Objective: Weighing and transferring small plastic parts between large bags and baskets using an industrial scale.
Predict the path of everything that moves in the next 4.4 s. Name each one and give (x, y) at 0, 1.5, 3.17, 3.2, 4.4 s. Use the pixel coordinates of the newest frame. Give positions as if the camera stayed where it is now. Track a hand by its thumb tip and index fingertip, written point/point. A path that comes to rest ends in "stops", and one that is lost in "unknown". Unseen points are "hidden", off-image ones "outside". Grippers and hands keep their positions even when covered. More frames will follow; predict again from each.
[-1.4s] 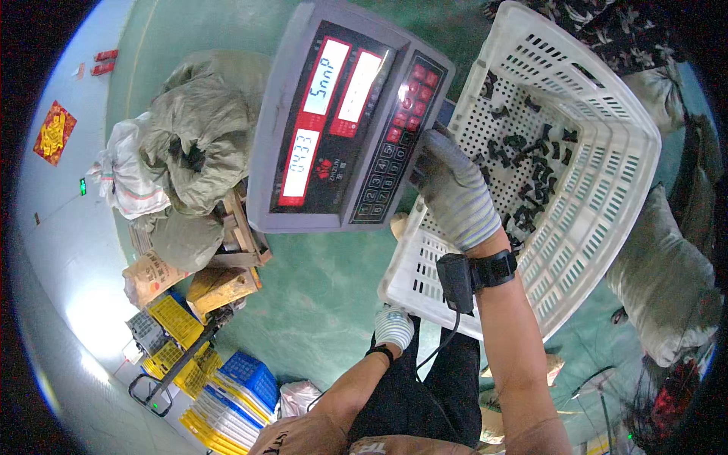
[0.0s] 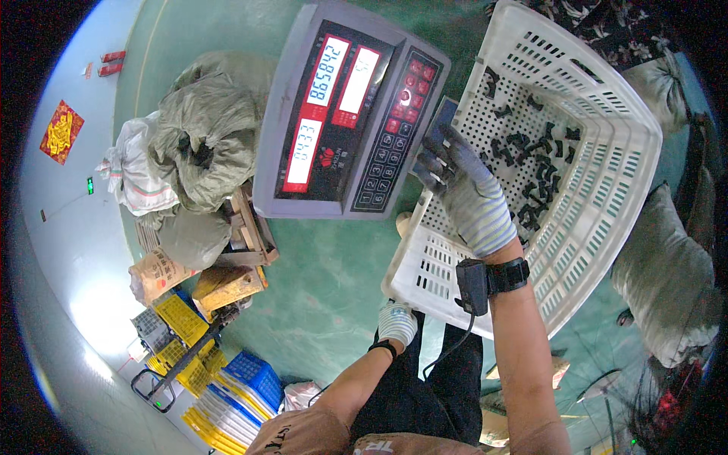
handful of black plastic parts: hidden hidden (148, 158) (142, 159) (169, 329)
left hand: (411, 314)/(406, 309) (234, 155)/(235, 146) (150, 150)/(153, 146) (144, 151)/(148, 147) (170, 349)/(188, 337)
right hand: (466, 148)/(444, 129) (335, 386)/(350, 381) (228, 257)/(241, 249) (226, 254)/(239, 245) (158, 325)/(167, 282)

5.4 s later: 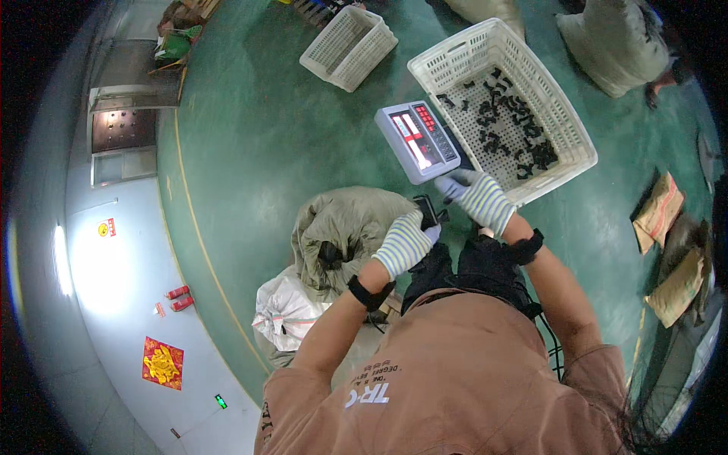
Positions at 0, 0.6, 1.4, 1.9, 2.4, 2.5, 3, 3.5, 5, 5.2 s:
handful of black plastic parts: (427, 213) (422, 220) (448, 215) (454, 217) (456, 213) (453, 215) (451, 215) (452, 222) (465, 218) (470, 222)
small bunch of black plastic parts: hidden hidden (499, 185) (523, 161) (530, 152) hidden hidden hidden hidden hidden
left hand: (439, 226)/(425, 222) (425, 219)/(418, 210) (455, 195)/(458, 199) (462, 197)/(465, 201) (464, 192)/(467, 195) (460, 195)/(463, 199) (455, 203)/(461, 196) (449, 193)/(464, 199) (461, 208)/(465, 208) (472, 223)/(473, 211)
right hand: (441, 184)/(447, 187) (461, 205)/(464, 205) (490, 161)/(486, 167) (520, 140)/(512, 142) (529, 131)/(529, 130) (497, 156)/(496, 146) (455, 213)/(453, 192) (461, 215)/(459, 203) (479, 190)/(471, 198) (466, 204)/(458, 211)

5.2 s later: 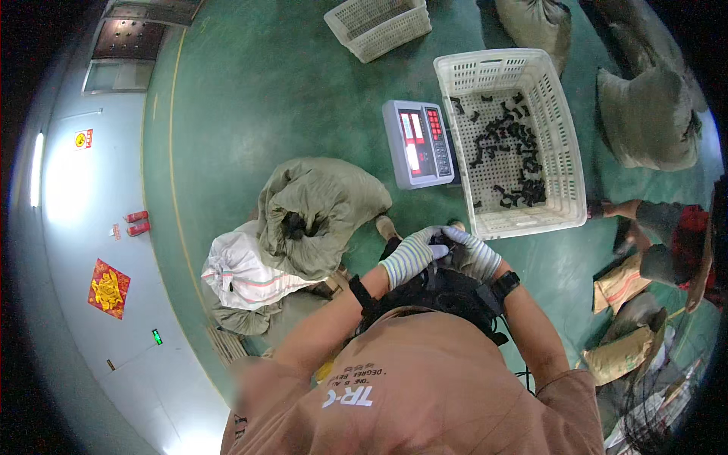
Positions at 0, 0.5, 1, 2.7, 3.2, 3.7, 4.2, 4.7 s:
handful of black plastic parts: (444, 245) (449, 252) (458, 232) (457, 249) (513, 199) hidden hidden hidden
left hand: (447, 250)/(451, 237) (442, 260)/(438, 219) (442, 247)/(434, 217) (450, 256)/(452, 240) (426, 241)/(434, 235) (360, 251)/(362, 249) (318, 247)/(310, 241) (323, 247)/(324, 245)
right hand: (447, 230)/(436, 233) (439, 243)/(431, 243) (462, 219)/(459, 216) (458, 230)/(440, 237) (523, 205)/(516, 205) (505, 223)/(498, 223) (511, 285)/(507, 283) (473, 329)/(476, 326)

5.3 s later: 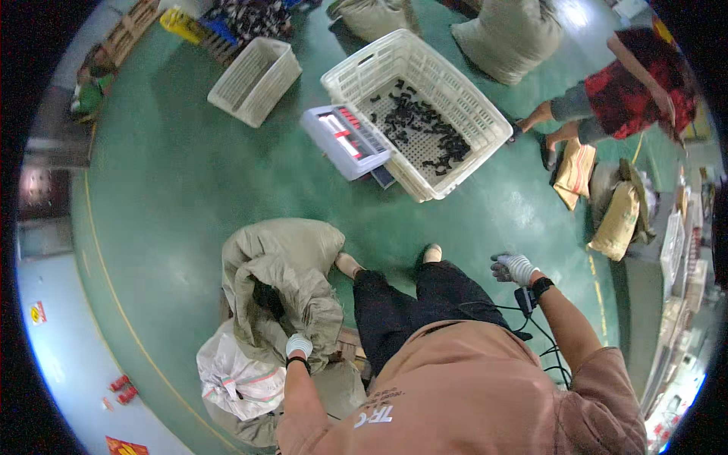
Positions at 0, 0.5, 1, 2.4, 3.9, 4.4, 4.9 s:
gray-green woven sack of parts: (283, 287) (294, 279) (333, 273) (529, 238) (534, 252) (528, 250) (528, 250)
left hand: (308, 343)/(304, 344) (323, 318)/(320, 319) (354, 315)/(348, 315) (559, 252)/(553, 256) (596, 256)/(594, 255) (598, 259)/(595, 257) (596, 265)/(591, 269)
right hand: (497, 257)/(491, 257) (548, 295)/(545, 294) (555, 307)/(550, 306) (612, 167)/(609, 165) (537, 252)/(532, 254) (558, 223)/(555, 222) (550, 228)/(545, 221)

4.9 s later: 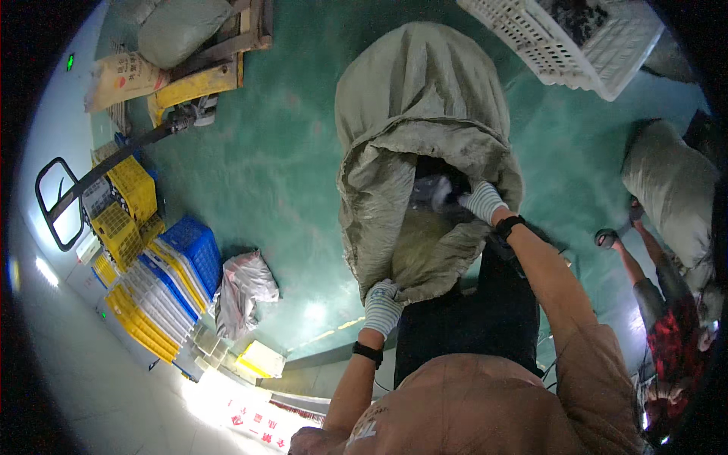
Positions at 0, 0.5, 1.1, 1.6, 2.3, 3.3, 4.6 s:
gray-green woven sack of parts: (425, 159) (438, 153) (446, 137) (449, 141) (448, 147) (449, 158) (437, 174)
handful of black plastic parts: (458, 205) (436, 215) (477, 241) (477, 257) (462, 238) hidden hidden
left hand: (410, 296)/(404, 287) (417, 291)/(411, 286) (408, 240)/(408, 231) (416, 229)/(419, 219) (413, 247)/(416, 240) (421, 265)/(421, 254) (406, 253)/(408, 240)
right hand: (466, 202)/(475, 196) (447, 219)/(440, 200) (455, 266)/(469, 227) (451, 289)/(467, 233) (438, 265)/(455, 222) unknown

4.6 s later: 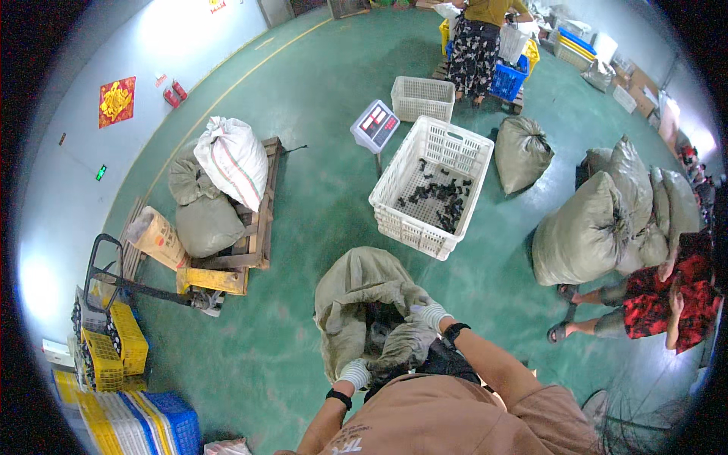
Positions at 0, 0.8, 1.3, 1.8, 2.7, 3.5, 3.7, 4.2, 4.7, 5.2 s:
gray-green woven sack of parts: (371, 314) (381, 309) (383, 318) (404, 338) (369, 339) (361, 330) (350, 340) (362, 332) (369, 331) (362, 323)
left hand: (366, 371)/(367, 366) (396, 365)/(394, 357) (400, 376)/(392, 367) (405, 398)/(403, 388) (324, 396)/(327, 385) (223, 309)/(225, 304) (296, 360)/(300, 353) (308, 402)/(309, 397) (312, 404)/(310, 400) (299, 379)/(300, 374)
right hand: (411, 306)/(418, 298) (400, 350)/(395, 358) (421, 363)/(420, 360) (425, 390)/(425, 384) (389, 396)/(388, 392) (386, 394)/(386, 383) (380, 393)/(376, 381) (408, 395)/(411, 381) (407, 392)/(411, 374) (393, 380)/(399, 369)

